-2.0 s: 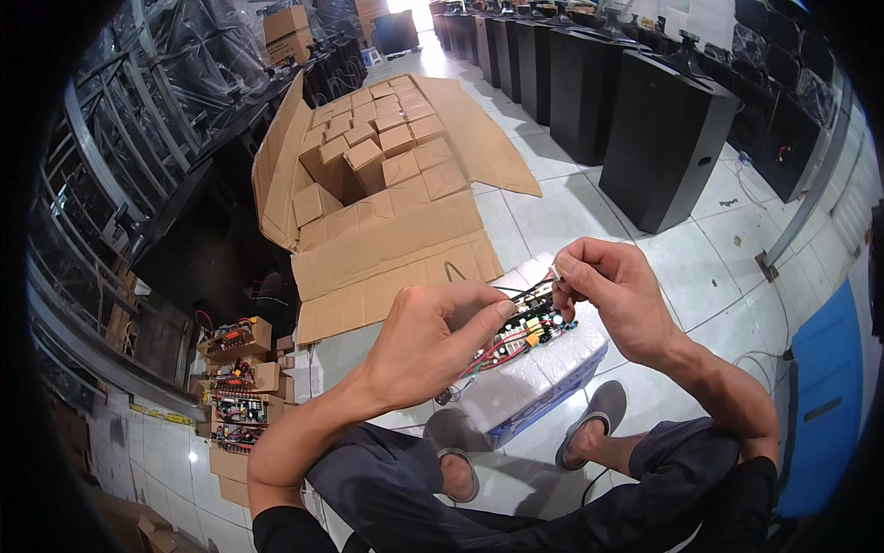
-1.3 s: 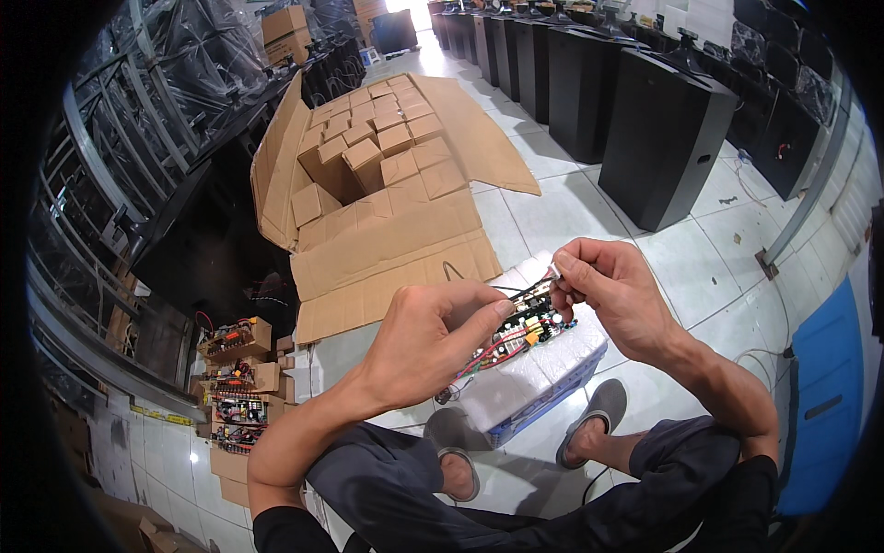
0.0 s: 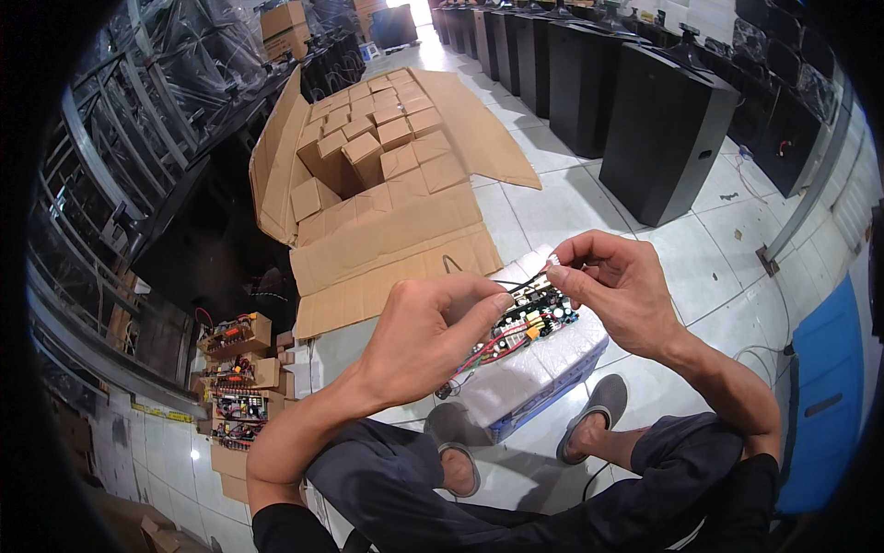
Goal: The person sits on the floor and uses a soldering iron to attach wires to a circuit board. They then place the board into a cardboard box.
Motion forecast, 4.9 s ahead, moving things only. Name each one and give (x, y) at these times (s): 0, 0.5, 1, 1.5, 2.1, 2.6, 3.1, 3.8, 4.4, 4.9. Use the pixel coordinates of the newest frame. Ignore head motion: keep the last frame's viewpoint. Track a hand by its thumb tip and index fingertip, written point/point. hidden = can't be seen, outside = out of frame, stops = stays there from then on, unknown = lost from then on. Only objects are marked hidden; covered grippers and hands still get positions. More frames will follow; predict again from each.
black cable with white connector: (525, 282) (526, 282) (526, 284) (525, 283) (524, 282) (529, 282) (520, 284) (404, 227) (427, 238) (508, 265)
left hand: (497, 304)/(498, 299) (497, 303)/(498, 300) (497, 304)/(498, 299) (494, 300)/(498, 298) (501, 303)/(501, 298) (509, 303)/(513, 303) (498, 304)/(504, 304) (354, 213)/(365, 186) (409, 229)/(413, 211) (499, 273)/(510, 290)
right hand: (552, 275)/(548, 266) (555, 272)/(548, 268) (553, 278)/(545, 269) (555, 280)/(547, 267) (556, 282)/(549, 269) (550, 295)/(553, 274) (543, 297)/(546, 273) (748, 463)/(746, 478) (724, 487)/(737, 492) (829, 419)/(838, 419)

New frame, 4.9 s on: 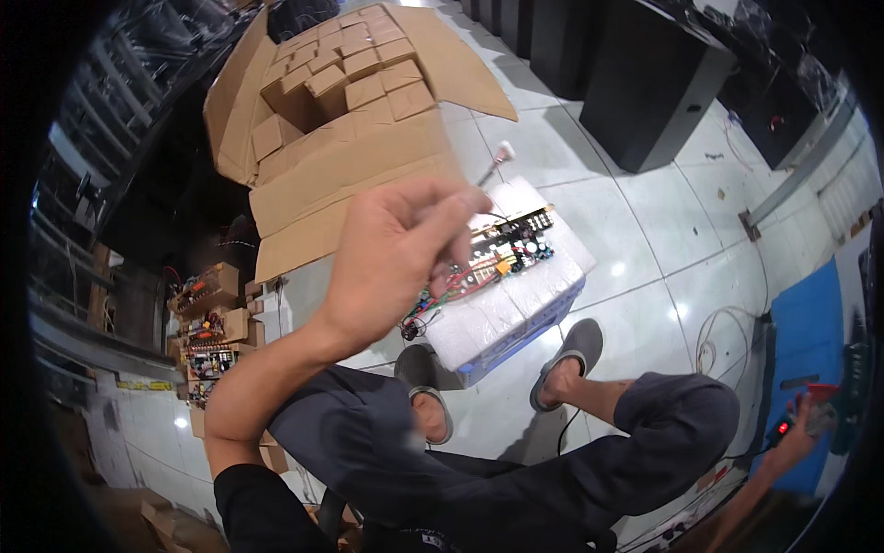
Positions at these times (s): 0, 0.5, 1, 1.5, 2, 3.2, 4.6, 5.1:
black cable with white connector: (481, 185) (492, 188) (498, 199) (519, 212) (522, 211) stops
teal hot glue gun: (837, 408) (817, 306) (651, 318) (644, 321) (649, 321) (660, 323) (658, 331) (655, 335)
left hand: (470, 194)/(482, 215) (481, 208)/(492, 220) (484, 219)/(495, 232) (499, 241)/(503, 249) (496, 245)/(503, 251) stops
right hand: (811, 398)/(819, 400) (771, 408)/(766, 327) (596, 387)/(595, 326) (589, 382)/(575, 348) (591, 374)/(570, 360) (603, 379)/(600, 346) (596, 389)/(588, 352) (594, 396)/(585, 357)

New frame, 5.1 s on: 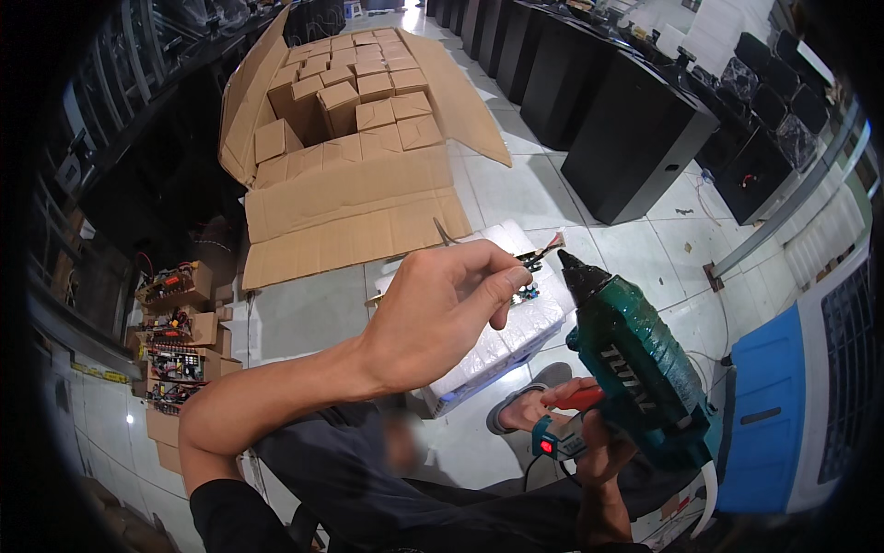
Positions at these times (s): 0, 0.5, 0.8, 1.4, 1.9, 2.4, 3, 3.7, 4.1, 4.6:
black cable with white connector: (537, 256) (539, 259) (539, 253) (530, 257) (480, 259) (423, 201) (523, 223) (553, 278) (544, 272) (543, 279)
teal hot glue gun: (635, 364) (640, 360) (627, 369) (633, 357) (751, 379) (695, 466) hidden hidden hidden hidden
left hand: (513, 283)/(514, 289) (515, 283)/(514, 289) (517, 280)/(518, 284) (512, 273)/(515, 295) (440, 243)/(444, 248) (400, 176)/(408, 174) (517, 239)/(515, 253) (512, 301)/(527, 277) (501, 297)/(516, 272) (501, 301)/(512, 280)
right hand: (584, 415)/(573, 383) (588, 410)/(571, 384) (584, 423)/(567, 391) (591, 408)/(581, 368) (744, 419)/(720, 393) (688, 462)/(680, 464) (675, 455)/(669, 460) (616, 244)/(600, 241) (586, 243)/(581, 259) (584, 255)/(572, 265)

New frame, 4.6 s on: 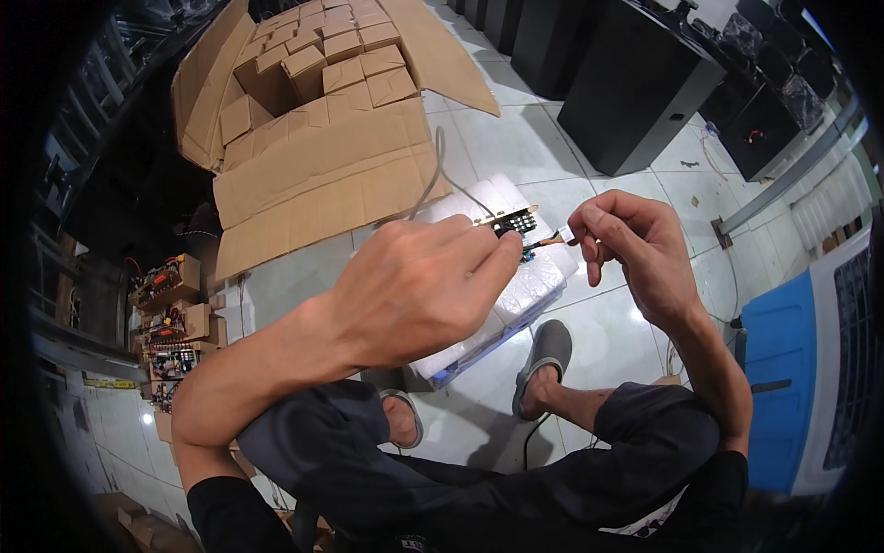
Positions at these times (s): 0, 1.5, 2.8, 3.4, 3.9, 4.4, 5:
black cable with white connector: (533, 245) (522, 259) (515, 253) (528, 263) stops
left hand: (481, 274)/(493, 249) (495, 280)/(493, 262) (484, 269)/(499, 252) (492, 284)/(501, 264) (500, 276)/(497, 262) stops
right hand: (584, 213)/(570, 225) (609, 202)/(593, 212) (599, 215)/(584, 218) (571, 263)/(563, 246) (567, 261)/(556, 265) (563, 256)/(546, 275) (562, 255)/(547, 273)

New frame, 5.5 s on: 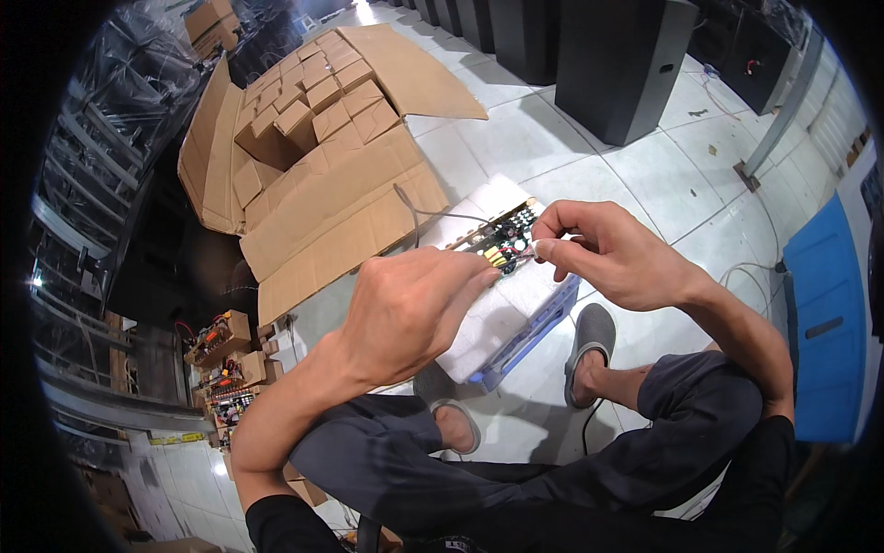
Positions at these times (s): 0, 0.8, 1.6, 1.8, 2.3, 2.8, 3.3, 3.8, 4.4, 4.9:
black cable with white connector: (511, 261) (498, 248) (506, 261) (506, 268) (504, 271) (504, 278) (418, 235) (391, 239) stops
left hand: (487, 279)/(480, 269) (468, 276)/(468, 264) (482, 287)/(481, 267) (489, 290)/(489, 272) (488, 291)/(490, 268) (494, 294)/(494, 276) (423, 282)/(414, 272) (448, 315)/(437, 300) (448, 316)/(436, 301) (450, 300)/(431, 286)
right hand: (543, 252)/(543, 258) (549, 226)/(538, 224) (542, 267)/(523, 220) (539, 284)/(519, 236) (543, 273)/(533, 252) (543, 280)/(531, 260) (570, 211)/(555, 164) (563, 228)/(550, 186) (562, 237)/(542, 196) (562, 235)/(544, 194)

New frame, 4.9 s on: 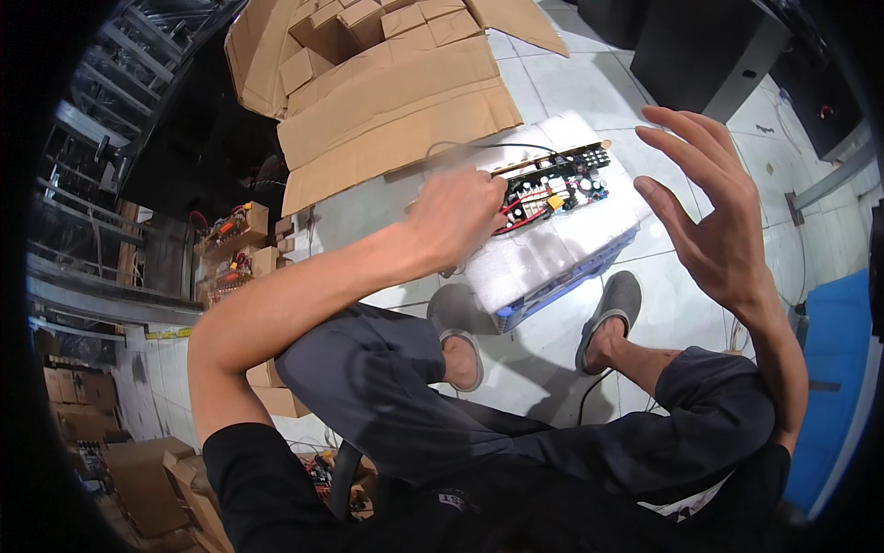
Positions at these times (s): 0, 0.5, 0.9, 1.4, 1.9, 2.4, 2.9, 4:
black cable with white connector: (449, 145) (469, 148) (535, 151) (510, 156) stops
left hand: (499, 224)/(483, 204) (522, 195)/(511, 179) (524, 193)/(500, 178) (509, 199)/(474, 185) (508, 182)/(490, 181) (514, 179)/(480, 189) (517, 185)/(479, 189) (497, 178)/(488, 175)
right hand: (649, 184)/(645, 136) (683, 172)/(668, 131) (674, 180)/(659, 136) (648, 198)/(644, 150) (646, 207)/(646, 157) (643, 204)/(648, 157) unknown

